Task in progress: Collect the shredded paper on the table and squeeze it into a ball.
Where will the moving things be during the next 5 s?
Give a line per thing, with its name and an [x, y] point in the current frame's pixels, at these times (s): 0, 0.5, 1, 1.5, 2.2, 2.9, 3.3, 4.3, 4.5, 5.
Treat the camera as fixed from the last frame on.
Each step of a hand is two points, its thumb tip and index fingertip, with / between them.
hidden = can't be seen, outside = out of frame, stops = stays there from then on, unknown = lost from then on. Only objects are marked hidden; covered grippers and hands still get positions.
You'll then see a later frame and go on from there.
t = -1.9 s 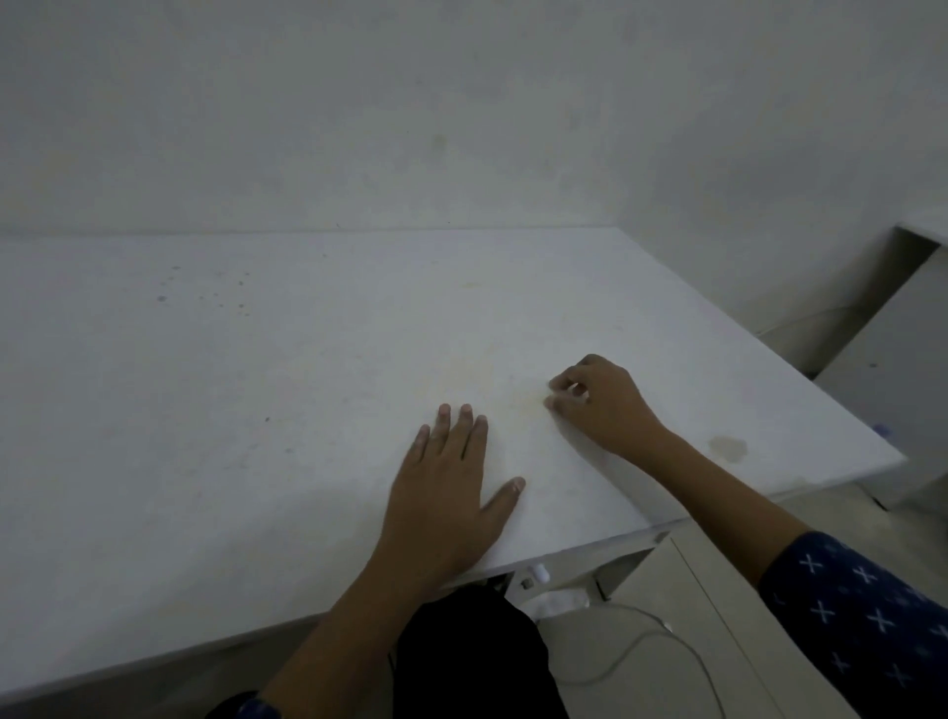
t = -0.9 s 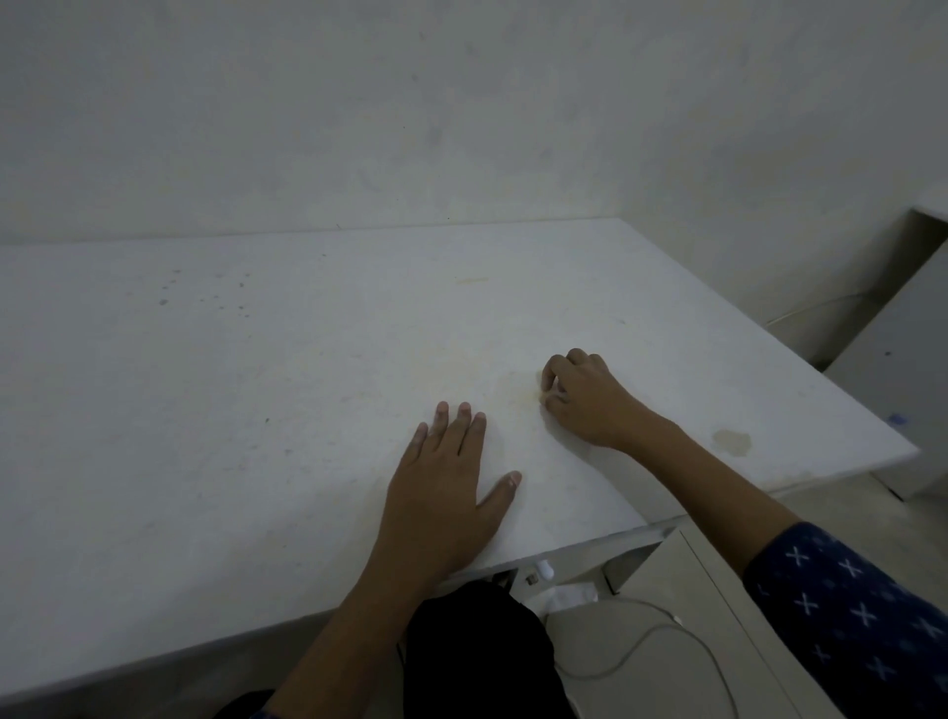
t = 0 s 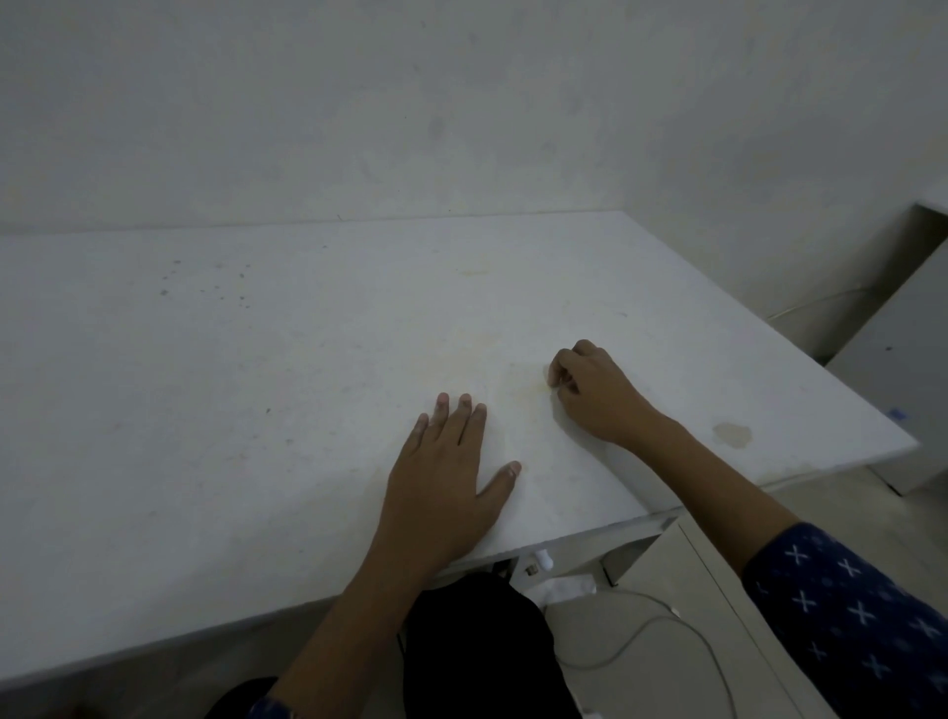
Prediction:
small translucent tape strip: [532, 388] [532, 388] [532, 388] [539, 389] [523, 391] [517, 391] [517, 389] [532, 344] [454, 372] [108, 445]
left hand: [514, 463]/[479, 389] [514, 463]/[479, 389] [514, 463]/[479, 390] [513, 464]/[480, 392] [513, 463]/[478, 390] [514, 464]/[480, 393] [513, 463]/[480, 389] [470, 413]/[459, 388] [377, 378]/[428, 420] [122, 456]/[168, 467]
right hand: [573, 383]/[555, 385] [571, 393]/[552, 376] [583, 389]/[559, 379] [570, 382]/[553, 385] [537, 393]/[524, 395] [517, 400]/[527, 395] [521, 391]/[527, 395] [535, 346]/[526, 359] [457, 368]/[447, 381] [145, 432]/[134, 444]

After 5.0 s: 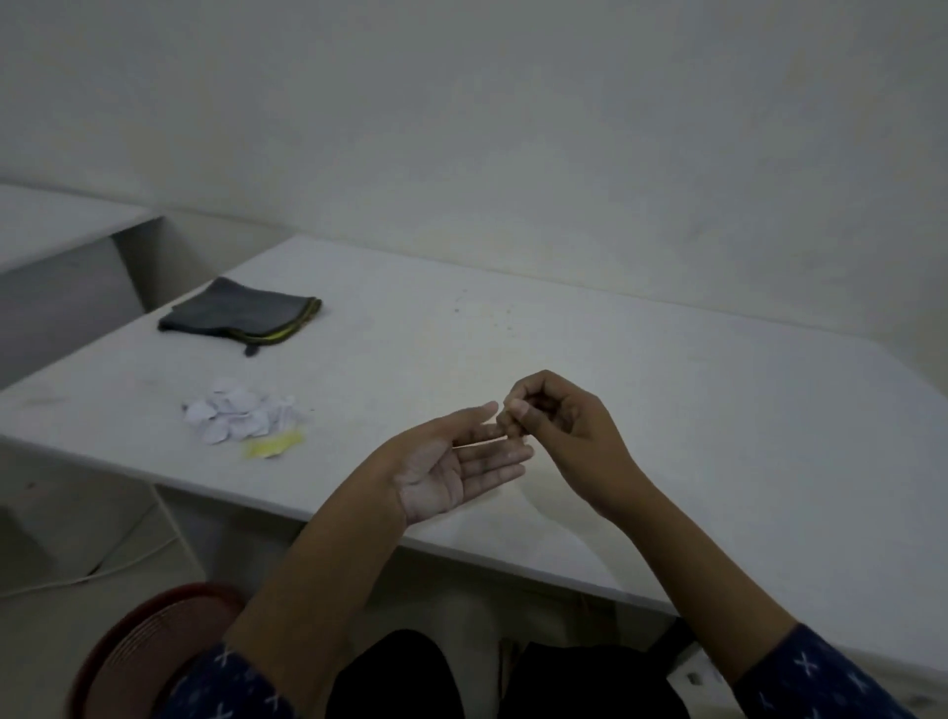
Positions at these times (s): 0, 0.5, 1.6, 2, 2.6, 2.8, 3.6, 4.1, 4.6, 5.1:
small translucent tape strip: [504, 406] [359, 397] [277, 440] hidden hidden hidden hidden hidden hidden hidden
left hand: [504, 417]/[517, 435] [336, 407]/[346, 401] [263, 438]/[248, 427] [267, 439]/[251, 412] [648, 446]/[625, 405] [691, 467]/[658, 430] [679, 475]/[654, 443] [680, 474]/[656, 440] [673, 479]/[646, 450] [672, 478]/[646, 448]
right hand: [518, 406]/[508, 412] [373, 383]/[364, 387] [275, 436]/[278, 431] [288, 425]/[303, 408] [641, 384]/[644, 369] [727, 378]/[728, 369] [720, 362]/[723, 369] [721, 361]/[725, 368] [728, 365]/[726, 370] [735, 367]/[728, 373]

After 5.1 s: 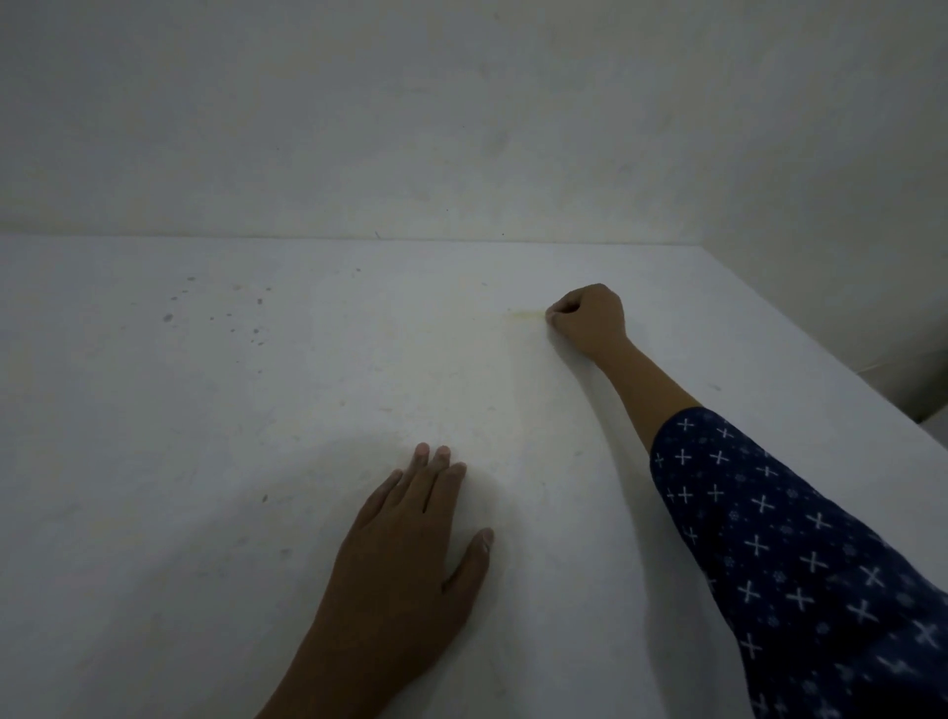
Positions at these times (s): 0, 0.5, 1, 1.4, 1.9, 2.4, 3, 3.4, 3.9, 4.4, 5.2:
small yellowish tape strip: [529, 314] [529, 314] [529, 314] [511, 314] [510, 312] [508, 314] [510, 314] [519, 309] [530, 304] [571, 305] outside
left hand: [480, 533]/[453, 479] [482, 532]/[453, 479] [478, 533]/[451, 481] [480, 533]/[454, 481] [485, 532]/[459, 481] [486, 531]/[466, 435] [489, 525]/[467, 453] [486, 526]/[467, 438] [485, 527]/[462, 460] [484, 528]/[461, 453] [109, 487]/[136, 522]
right hand: [563, 316]/[557, 324] [556, 315]/[556, 313] [551, 315]/[550, 317] [518, 310]/[527, 314] [520, 308]/[530, 322] [528, 306]/[528, 320] [513, 314]/[528, 318] [524, 306]/[519, 304] [551, 308]/[541, 309] [582, 306]/[570, 302] [176, 471]/[153, 510]

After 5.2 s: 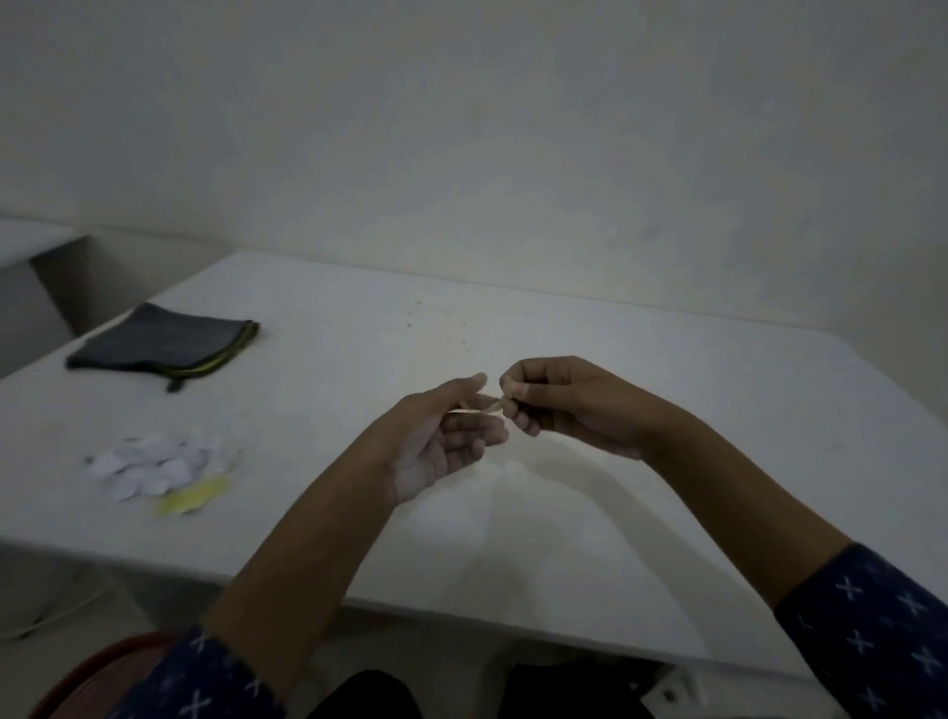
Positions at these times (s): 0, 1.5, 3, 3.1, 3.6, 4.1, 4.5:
shredded white paper bunch: [160, 464] [160, 464] [182, 447] [181, 453] [174, 475] [169, 483] [172, 457]
left hand: [479, 391]/[489, 410] [107, 442]/[67, 423] [154, 418]/[133, 463] [150, 422]/[146, 456] [156, 432]/[155, 457] [159, 436]/[153, 463] [158, 435]/[148, 465]
right hand: [507, 391]/[498, 406] [166, 480]/[204, 419] [217, 445]/[202, 445] [227, 454]/[203, 448] [172, 517]/[179, 490] [190, 513]/[196, 495] [202, 446]/[212, 454]

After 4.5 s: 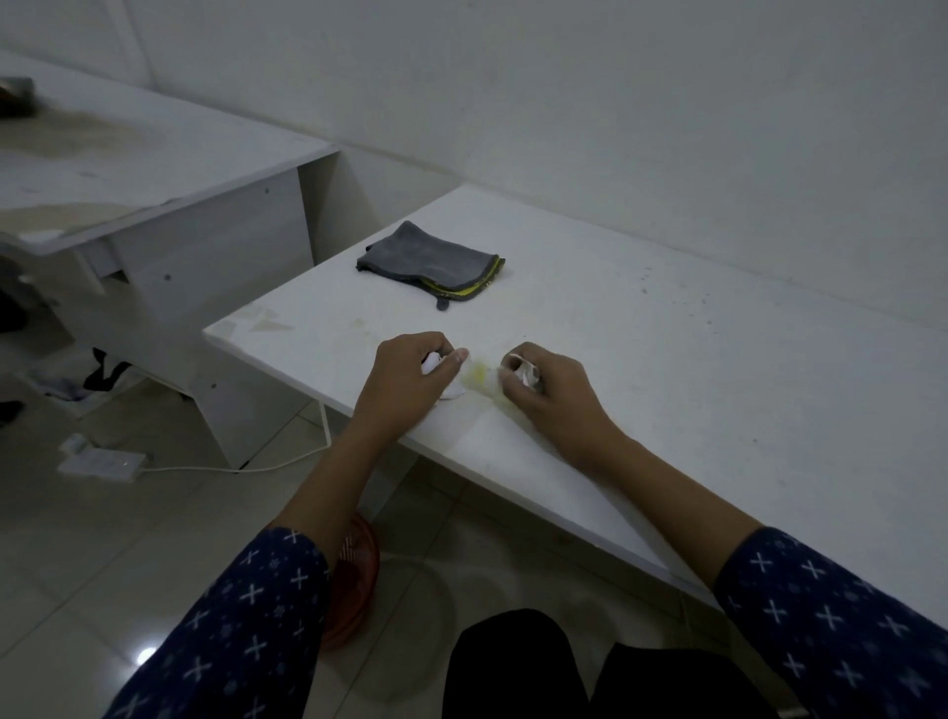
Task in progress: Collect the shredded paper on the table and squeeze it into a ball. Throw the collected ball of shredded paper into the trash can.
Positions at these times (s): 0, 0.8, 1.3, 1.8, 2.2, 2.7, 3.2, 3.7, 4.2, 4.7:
shredded white paper bunch: [478, 374] [284, 509] [293, 581] [302, 580] [311, 576] [331, 606] stops
left hand: [461, 350]/[447, 375] [230, 488]/[249, 509] [259, 567]/[267, 570] [267, 567]/[272, 570] [291, 565]/[295, 564] [307, 561]/[315, 563] [333, 590]/[348, 580] [346, 507]/[351, 496] [476, 574]/[481, 569] [505, 664]/[495, 646]
right hand: [502, 371]/[504, 380] [286, 524]/[287, 543] [295, 599]/[294, 602] [298, 588]/[292, 590] [319, 573]/[314, 574] [342, 554]/[330, 568] [345, 589]/[333, 596] [344, 546]/[344, 535] [461, 605]/[463, 581] [517, 676]/[509, 666]

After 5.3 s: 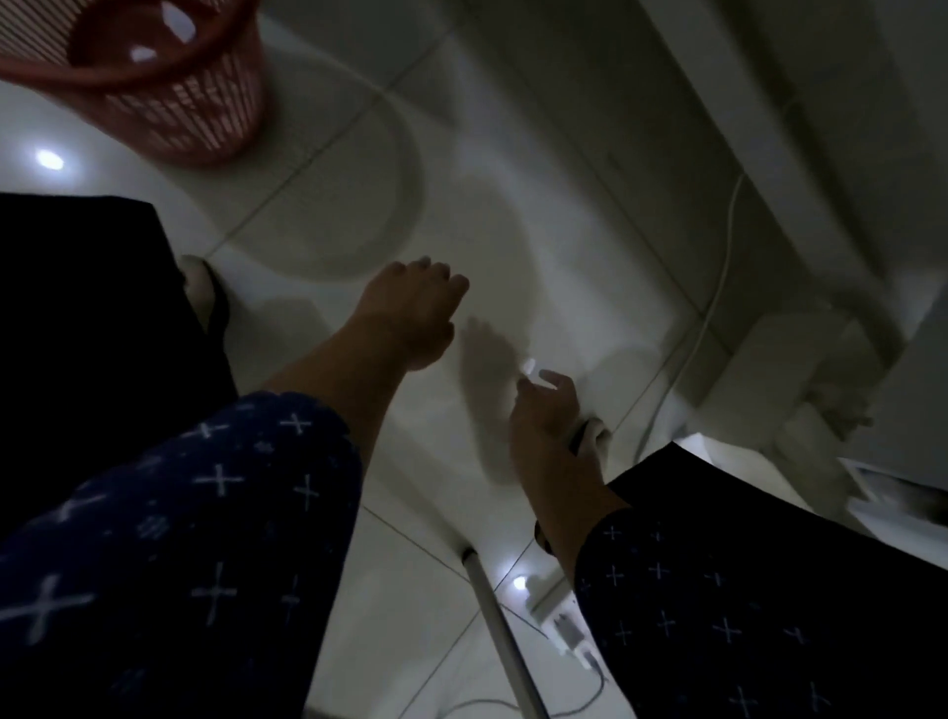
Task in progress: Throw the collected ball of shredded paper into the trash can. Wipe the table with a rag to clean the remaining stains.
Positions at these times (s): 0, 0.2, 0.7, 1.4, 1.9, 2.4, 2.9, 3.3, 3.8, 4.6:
single white paper scrap: [529, 366] [531, 362] [475, 287] outside hidden hidden hidden hidden hidden hidden
left hand: [448, 315]/[459, 272] [440, 305]/[453, 256] [412, 250]/[425, 185] outside outside unknown
right hand: [525, 376]/[536, 374] [520, 364]/[534, 359] [466, 293]/[477, 288] outside outside unknown

